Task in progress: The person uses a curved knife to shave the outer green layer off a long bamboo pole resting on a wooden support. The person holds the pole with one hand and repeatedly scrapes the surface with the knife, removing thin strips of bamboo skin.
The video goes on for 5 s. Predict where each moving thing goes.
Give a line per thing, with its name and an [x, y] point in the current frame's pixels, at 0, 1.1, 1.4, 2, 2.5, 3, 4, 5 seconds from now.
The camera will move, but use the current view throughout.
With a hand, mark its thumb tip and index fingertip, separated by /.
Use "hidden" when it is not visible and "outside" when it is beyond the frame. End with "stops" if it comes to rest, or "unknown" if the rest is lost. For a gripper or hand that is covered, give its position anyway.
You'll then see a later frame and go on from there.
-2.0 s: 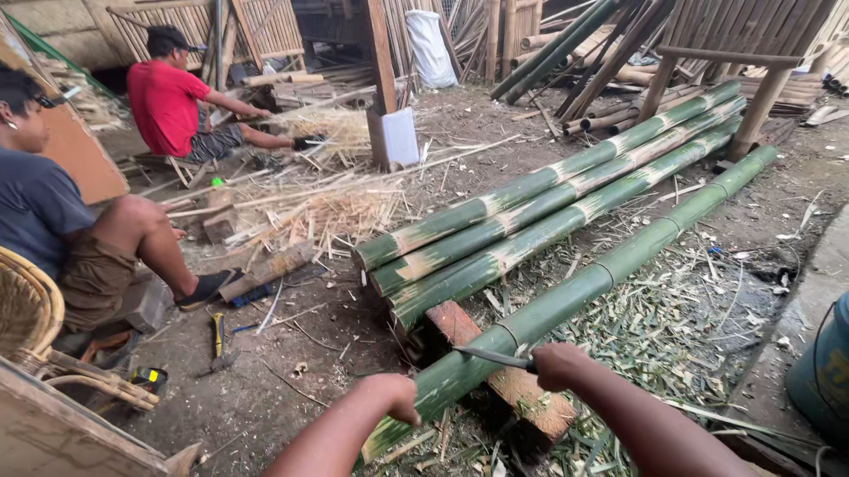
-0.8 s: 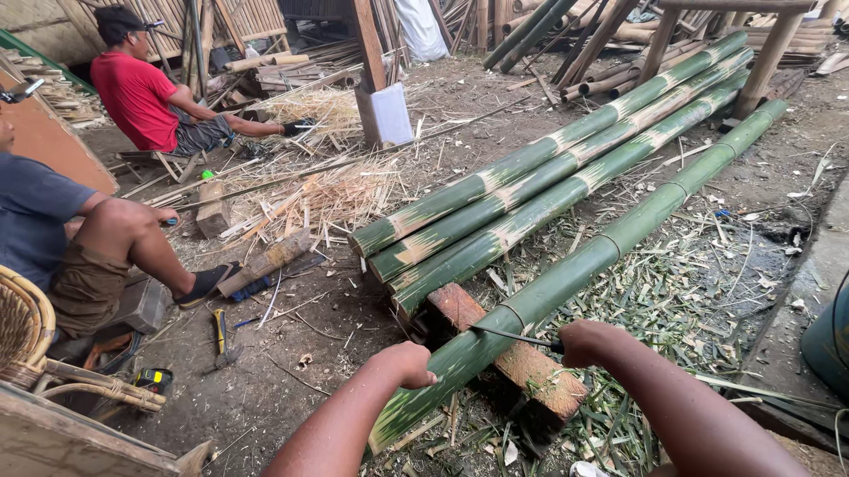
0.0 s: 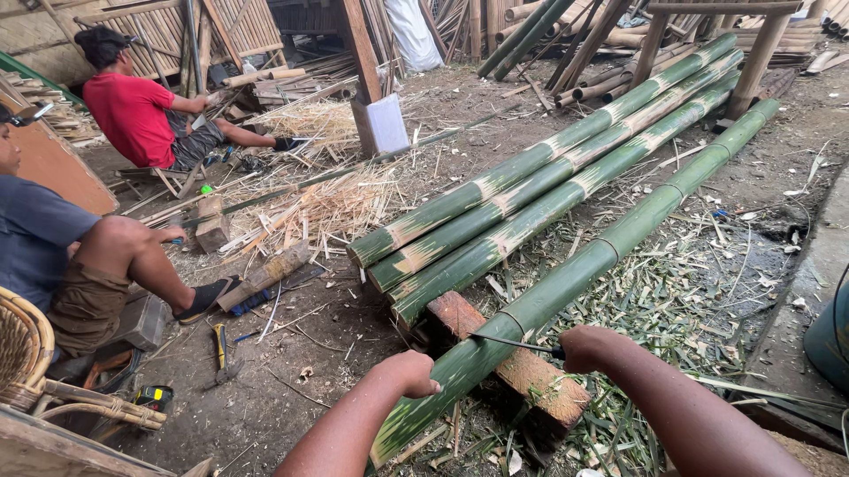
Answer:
long green bamboo pole: [581, 269] [579, 267] [580, 266] [582, 266] [580, 269] [622, 278] [340, 251] [502, 277]
curved knife with black handle: [523, 344] [523, 344] [524, 343] [524, 342] [522, 343] [547, 348] [358, 242] [490, 289]
left hand: [438, 393]/[423, 379] [440, 388]/[426, 375] [442, 387]/[428, 374] [444, 384]/[431, 371] [441, 387]/[429, 373] [456, 378]/[448, 363] [301, 303]/[294, 287] [385, 405]/[377, 369]
right hand: [575, 365]/[573, 365] [573, 364]/[571, 362] [576, 362]/[575, 361] [578, 362]/[579, 363] [577, 362]/[576, 363] [667, 418]/[668, 419] [407, 246]/[402, 245] [503, 325]/[507, 329]

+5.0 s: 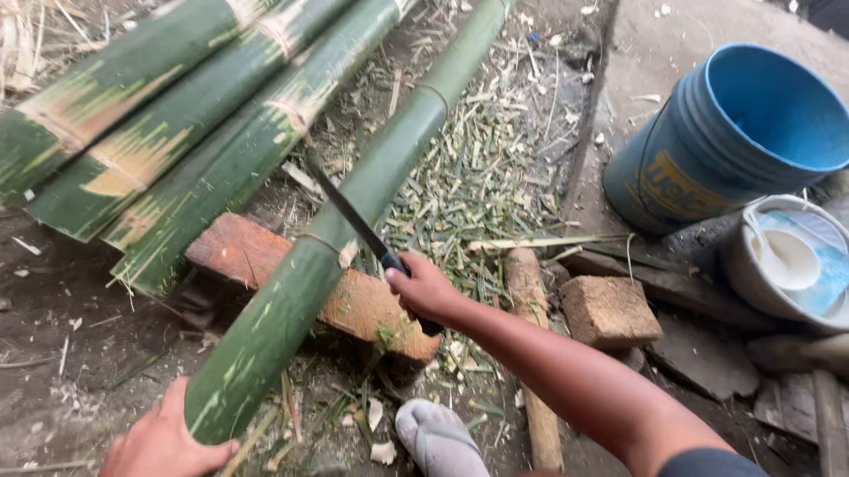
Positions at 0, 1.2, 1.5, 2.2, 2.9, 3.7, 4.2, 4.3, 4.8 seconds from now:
long green bamboo pole: [365, 192] [407, 240] [406, 232] [400, 241] [400, 247] [403, 227] [376, 259] stops
curved knife with black handle: [361, 228] [383, 267] [398, 241] [332, 409] [345, 393] [406, 241] [348, 323] [361, 307] [332, 360]
left hand: [236, 449]/[194, 387] outside/[264, 476] outside/[247, 474] outside/[257, 460] outside/[270, 467] outside/[288, 461] outside/[245, 463] outside/[242, 464] outside/[231, 472]
right hand: [393, 282]/[395, 282] [442, 336]/[449, 336] [462, 282]/[472, 288] [435, 366]/[442, 364] [464, 353]/[470, 350] [476, 271]/[481, 260] [431, 368]/[440, 364] [424, 353]/[438, 350] [413, 358]/[426, 355]

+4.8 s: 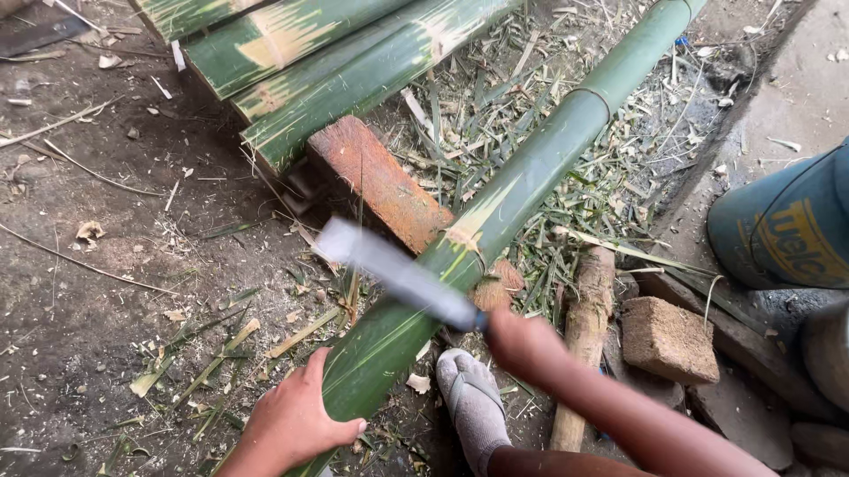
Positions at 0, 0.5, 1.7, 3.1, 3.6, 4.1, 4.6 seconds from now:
long green bamboo pole: [507, 199] [504, 193] [499, 198] [490, 216] [483, 204] [482, 206] [478, 212]
curved knife with black handle: [418, 285] [483, 210] [523, 184] [469, 244] [420, 297] [515, 195] [457, 237]
left hand: [357, 428]/[318, 347] [350, 430]/[312, 351] [347, 422]/[319, 352] [361, 420]/[319, 344] [360, 418]/[313, 345] [354, 415]/[310, 343] [342, 415]/[305, 337]
right hand: [496, 309]/[508, 311] [527, 270]/[540, 277] [540, 254]/[553, 264] [530, 290]/[545, 303] [518, 308]/[530, 304] [533, 272]/[547, 278] [510, 288]/[526, 293]

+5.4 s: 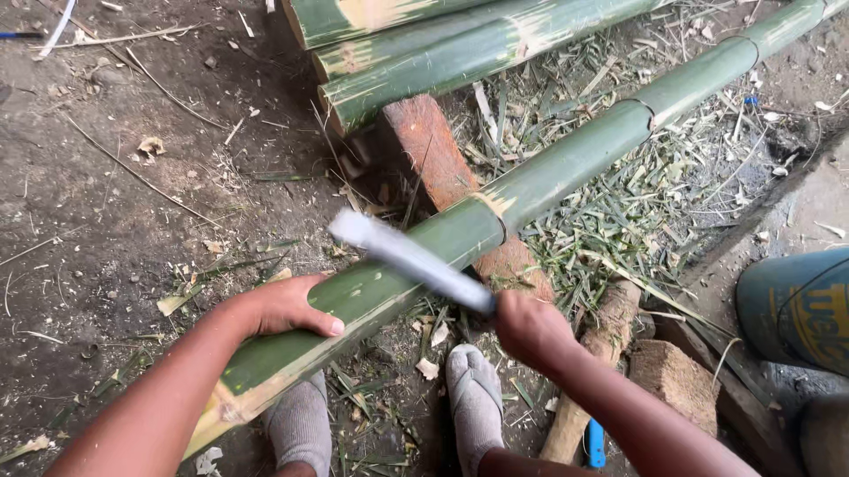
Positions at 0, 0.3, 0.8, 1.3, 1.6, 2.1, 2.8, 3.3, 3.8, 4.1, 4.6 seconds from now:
long green bamboo pole: [531, 188] [537, 188] [544, 203] [536, 215] [541, 221] [543, 208] [537, 204] [537, 194] [557, 177] [549, 196] [553, 207]
curved knife with black handle: [431, 272] [538, 203] [580, 212] [462, 281] [526, 229] [433, 295] [495, 228] [427, 290] [568, 201] [561, 224] [465, 257]
left hand: [336, 328]/[344, 291] [347, 339]/[328, 268] [366, 381]/[343, 300] [373, 391]/[347, 309] [370, 395]/[346, 316] [364, 376]/[342, 299] [349, 354]/[346, 302] [339, 330]/[345, 307] [340, 359]/[323, 269] [343, 374]/[328, 285] [361, 394]/[341, 307]
right hand: [517, 283]/[532, 289] [550, 256]/[568, 263] [602, 270]/[617, 271] [555, 299]/[570, 300] [600, 294]/[599, 282] [522, 301]/[532, 307] [534, 280]/[543, 289] [512, 293]/[523, 294] [576, 274]/[596, 259] [588, 283]/[605, 266] [522, 295]/[537, 299]

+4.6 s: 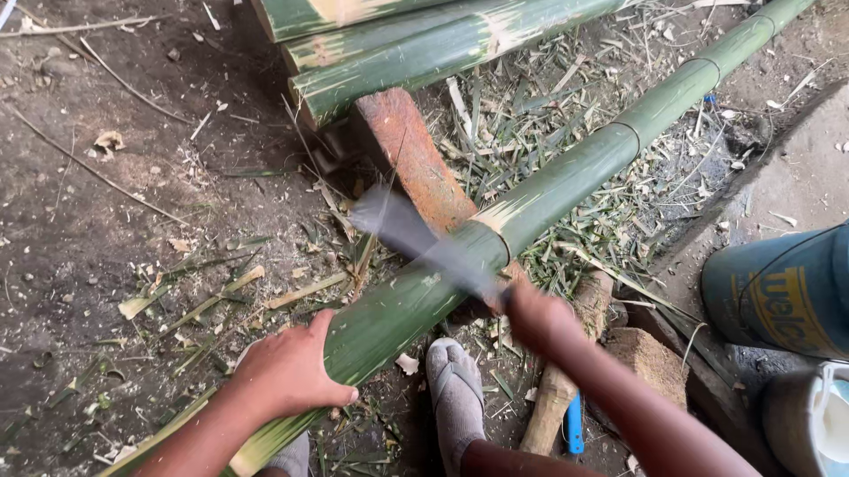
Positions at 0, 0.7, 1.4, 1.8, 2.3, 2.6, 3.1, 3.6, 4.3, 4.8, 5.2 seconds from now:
long green bamboo pole: [533, 208] [528, 217] [528, 217] [525, 212] [524, 219] [519, 203] [517, 203] [569, 186] [609, 173] [485, 201] [462, 229]
curved knife with black handle: [448, 260] [422, 319] [485, 244] [460, 232] [543, 226] [417, 266] [411, 264] [582, 195] [615, 250] [521, 217] [491, 246]
left hand: [344, 402]/[322, 314] [344, 404]/[325, 318] [336, 392]/[327, 318] [322, 371]/[328, 318] [340, 386]/[311, 307] [332, 369]/[299, 300] [324, 370]/[298, 293] [358, 368]/[325, 295] [505, 266]/[483, 196] [205, 392]/[181, 300] [300, 386]/[261, 307]
right hand: [505, 297]/[520, 300] [513, 315]/[521, 316] [522, 285]/[534, 298] [514, 284]/[525, 286] [569, 268]/[589, 264] [480, 297]/[487, 295] [492, 289]/[504, 293] [574, 246]/[586, 253] [587, 287]/[583, 300] [533, 293]/[548, 282] [522, 314]/[537, 295]

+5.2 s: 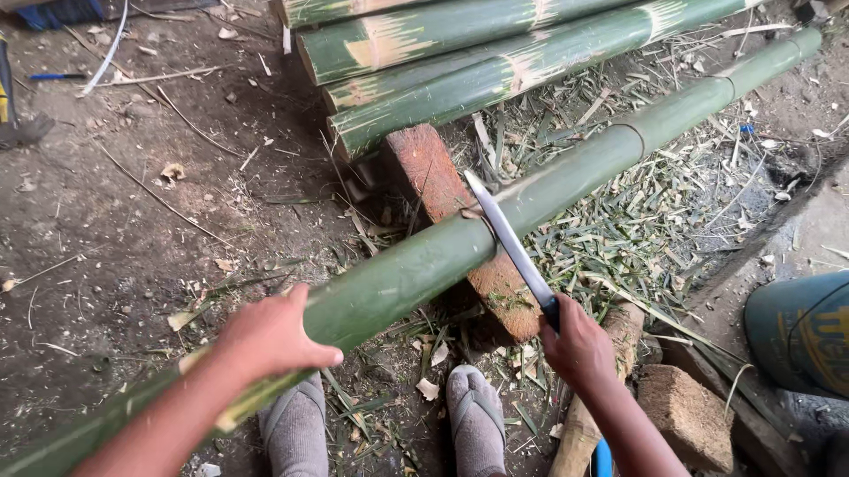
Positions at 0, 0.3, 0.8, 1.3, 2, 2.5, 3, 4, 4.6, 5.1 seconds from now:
long green bamboo pole: [484, 231] [488, 232] [491, 233] [489, 231] [504, 222] [510, 227] [538, 214] [533, 209] [496, 218] [504, 208]
curved knife with black handle: [515, 252] [509, 233] [388, 296] [473, 213] [451, 223] [488, 213] [495, 213] [611, 258] [566, 212] [519, 210]
left hand: [335, 368]/[303, 298] [342, 381]/[316, 298] [349, 382]/[318, 299] [352, 380]/[323, 299] [360, 368]/[328, 289] [365, 374]/[333, 295] [369, 370]/[338, 292] [351, 376]/[327, 293] [261, 398]/[242, 309] [336, 370]/[311, 286]
right hand: [545, 317]/[561, 300] [534, 299]/[543, 292] [474, 309]/[476, 304] [506, 275]/[517, 276] [511, 272]/[525, 276] [526, 272]/[534, 276] [551, 250]/[565, 261] [618, 331]/[638, 318] [605, 275]/[616, 283] [555, 285]/[561, 282]

